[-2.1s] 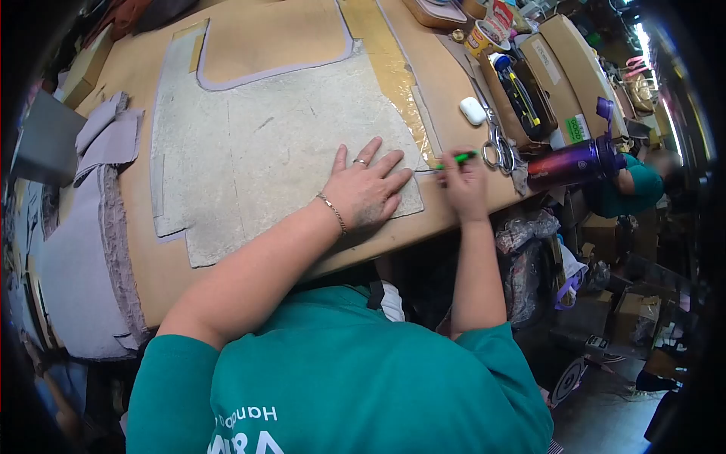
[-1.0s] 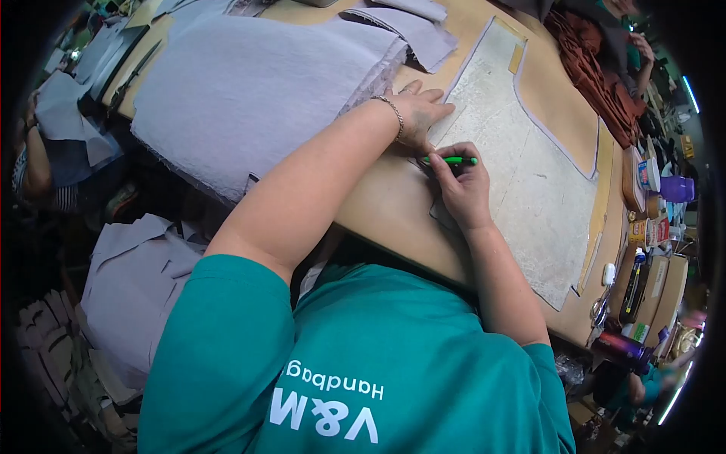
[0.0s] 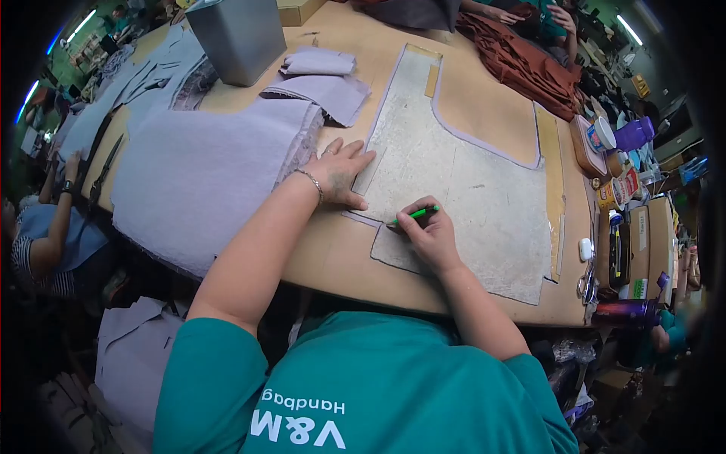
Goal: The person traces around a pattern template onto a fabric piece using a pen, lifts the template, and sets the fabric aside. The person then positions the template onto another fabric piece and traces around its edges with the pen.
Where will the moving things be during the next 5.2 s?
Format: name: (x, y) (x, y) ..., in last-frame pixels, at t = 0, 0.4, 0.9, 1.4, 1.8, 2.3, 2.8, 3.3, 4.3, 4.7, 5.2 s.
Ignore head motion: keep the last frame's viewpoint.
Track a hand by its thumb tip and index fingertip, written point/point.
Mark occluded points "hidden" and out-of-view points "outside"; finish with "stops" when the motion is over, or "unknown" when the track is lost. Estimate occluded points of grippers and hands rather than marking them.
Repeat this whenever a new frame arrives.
green pen: (416, 215) (427, 209) (426, 209) (489, 227) (572, 279) (564, 276) (565, 274) (572, 276) (583, 286) (395, 160) (343, 174)
left hand: (359, 208)/(370, 153) (358, 208)/(370, 152) (357, 207)/(369, 153) (349, 206)/(366, 151) (349, 204)/(373, 151) (505, 280)/(522, 261) (521, 298)/(536, 279) (521, 297)/(536, 280) (465, 224)/(469, 211) (454, 204)/(454, 171) (455, 203)/(452, 168)
right hand: (400, 215)/(408, 214) (414, 206)/(422, 206) (414, 205)/(420, 205) (477, 224)/(484, 225) (569, 272)/(571, 275) (559, 271)/(562, 274) (557, 276)/(562, 273) (571, 276)/(574, 273) (588, 280)/(587, 277) (391, 162)/(395, 157) (335, 181)/(344, 175)

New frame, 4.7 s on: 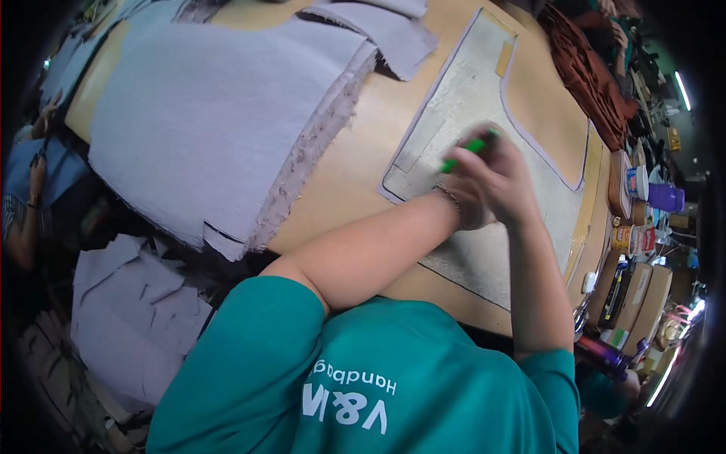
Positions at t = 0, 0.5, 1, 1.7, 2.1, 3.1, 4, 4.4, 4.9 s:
green pen: (467, 151) (392, 142) (472, 31) (417, 96) (392, 137) (542, 45) (540, 130) (595, 177) (607, 120)
left hand: (499, 209)/(509, 172) (502, 210)/(508, 168) (505, 213)/(510, 170) (501, 206)/(505, 170) (508, 196)/(507, 162) (514, 175)/(514, 142) (505, 58)/(506, 47) unknown
right hand: (463, 153)/(468, 146) (380, 150)/(391, 143) (463, 30)/(465, 29) (411, 92)/(415, 89) (380, 144)/(387, 141) (540, 35)/(541, 40) (533, 130)/(540, 126) (593, 172)/(593, 173) (601, 110)/(601, 113)

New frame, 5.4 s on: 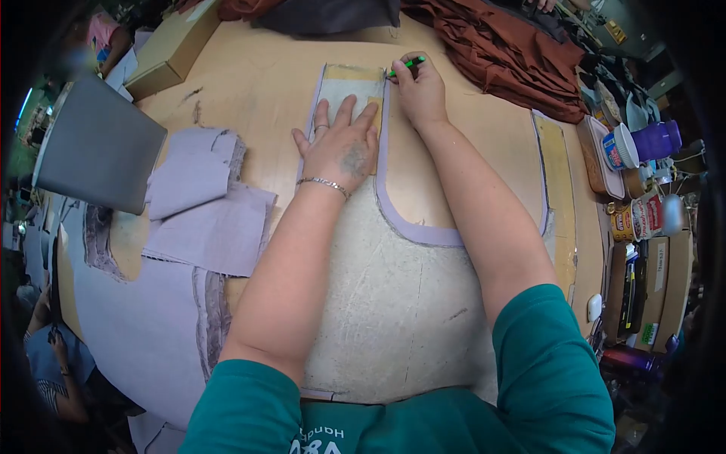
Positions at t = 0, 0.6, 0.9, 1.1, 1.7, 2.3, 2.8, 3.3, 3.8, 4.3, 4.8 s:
green pen: (405, 66) (535, 236) (559, 160) (547, 102) (552, 104) (581, 130) (593, 242) (593, 186) (596, 281) (593, 311) (580, 380)
left hand: (369, 132)/(368, 106) (370, 132)/(369, 107) (371, 132)/(370, 108) (369, 132)/(369, 108) (553, 186)/(552, 158) (558, 206)/(553, 161) (558, 206)/(553, 161) (555, 208)/(552, 162) (550, 345)/(567, 305) (537, 361)/(564, 314) (541, 346)/(551, 316)
right hand: (394, 64)/(399, 66) (522, 237)/(527, 234) (553, 156)/(556, 158) (542, 99)/(544, 103) (549, 97)/(549, 99) (578, 121)/(578, 126) (588, 228)/(588, 227) (588, 189)/(589, 189) (591, 279)/(593, 279) (587, 315)/(590, 314) (579, 377)/(578, 372)

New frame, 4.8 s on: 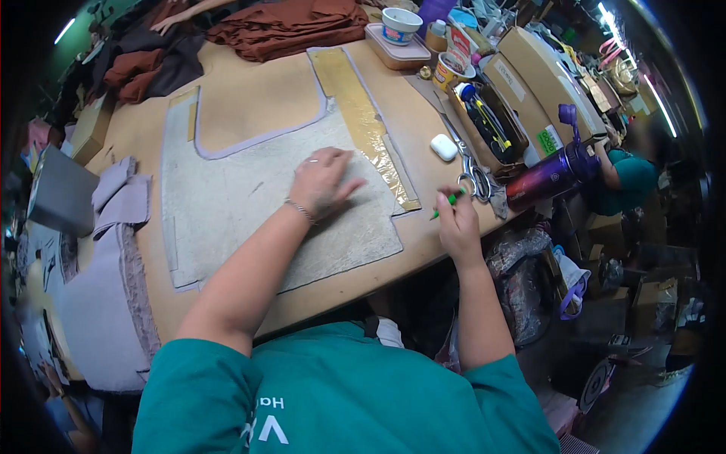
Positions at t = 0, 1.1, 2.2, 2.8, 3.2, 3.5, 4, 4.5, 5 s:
green pen: (448, 202) (481, 228) hidden (499, 255) (413, 150) (431, 152) (408, 177) stops
U-shaped pattern template with yellow tape: (276, 202) (288, 249) (560, 86) (536, 64) stops
lavender U-shaped fabric piece: (261, 138) (261, 138) (261, 138) (284, 204) (278, 204) (285, 201) (280, 208) (269, 217) (269, 214)
left hand: (352, 183)/(342, 154) (126, 237)/(139, 230) (195, 227)/(176, 210) (227, 250)/(206, 244) (171, 260)/(150, 261) (183, 255)/(158, 250) (175, 262)/(162, 259) (176, 261)/(167, 264) (178, 263)/(168, 267)
right hand: (439, 198)/(437, 195) (461, 236)/(457, 212) (625, 204)/(616, 188) (492, 238)/(494, 238) (405, 147)/(411, 145) (418, 144)/(426, 148) (392, 178)/(408, 180) stops

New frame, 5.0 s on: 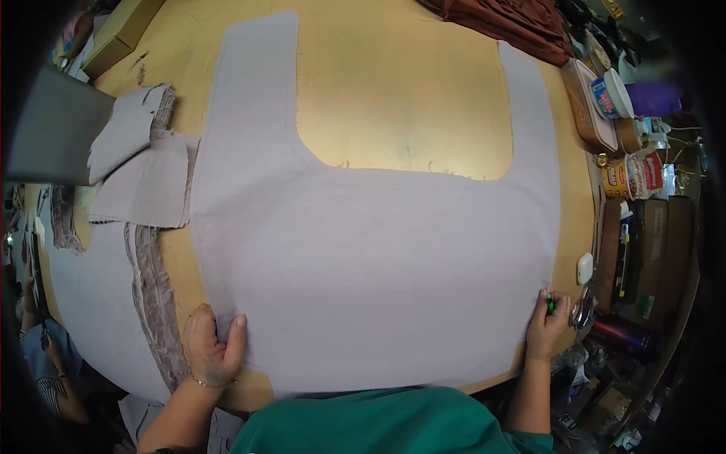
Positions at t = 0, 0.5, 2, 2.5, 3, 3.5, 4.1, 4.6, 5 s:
green pen: (550, 303) (571, 300) (560, 283) (560, 287) (565, 282) (565, 283) (565, 286) (568, 327) (496, 301)
lavender U-shaped fabric piece: (391, 272) (381, 297) hidden hidden hidden hidden hidden hidden hidden
lavender U-shaped fabric piece: (91, 312) (91, 312) (91, 312) (104, 321) (86, 308) (84, 313) (55, 320) (326, 404) (334, 357)
left hand: (238, 319)/(220, 323) (233, 326)/(225, 317) outside (147, 343)/(142, 346) (123, 340)/(113, 330) (126, 343)/(117, 346) unknown
right hand: (544, 293)/(548, 303) (565, 290)/(561, 290) (555, 278)/(561, 275) (557, 281)/(561, 280) (562, 275)/(561, 276) (562, 275)/(560, 278) (563, 278)/(562, 280) (564, 318)/(555, 311) (472, 315)/(495, 285)

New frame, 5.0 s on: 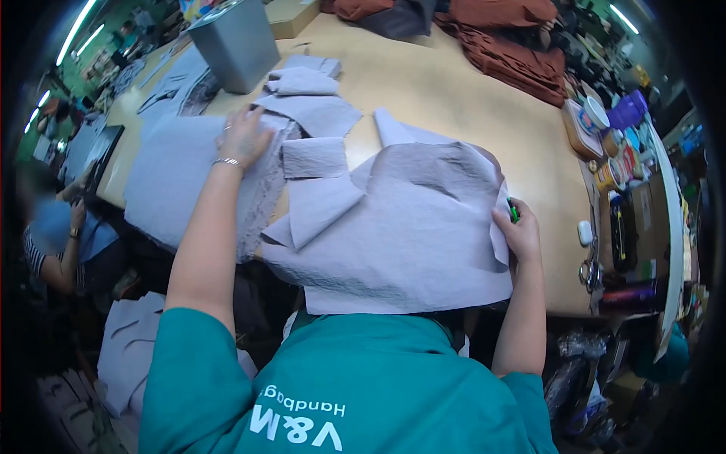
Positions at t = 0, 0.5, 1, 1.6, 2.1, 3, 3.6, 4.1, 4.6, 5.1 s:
green pen: (513, 211) (569, 258) (570, 262) (573, 262) (571, 247) (564, 208) (559, 173) (551, 204) (639, 389) hidden
U-shaped pattern template with yellow tape: (673, 204) (673, 204) (673, 204) (673, 204) (673, 204) (673, 204) (673, 204) (673, 204) (673, 204) (675, 228)
lavender U-shaped fabric piece: (397, 238) (458, 249) (463, 250) (452, 250) (448, 242) (445, 237) (443, 217) (447, 204) (452, 206) (452, 206)
left hand: (268, 125)/(259, 106) (293, 120)/(286, 79) (290, 47)/(266, 25) (379, 106)/(379, 94) (421, 141)/(413, 117) (386, 121)/(377, 105) (404, 108)/(390, 92) (456, 214)/(463, 175) (453, 229)/(464, 187) (457, 240)/(465, 197)
right hand: (498, 215)/(512, 205) (562, 252)/(571, 256) (562, 253)/(569, 259) (562, 254)/(565, 257) (561, 236)/(565, 246) (556, 207)/(562, 205) (550, 173)/(556, 178) (547, 200)/(547, 200) (660, 386)/(656, 375) (670, 345)/(670, 337)

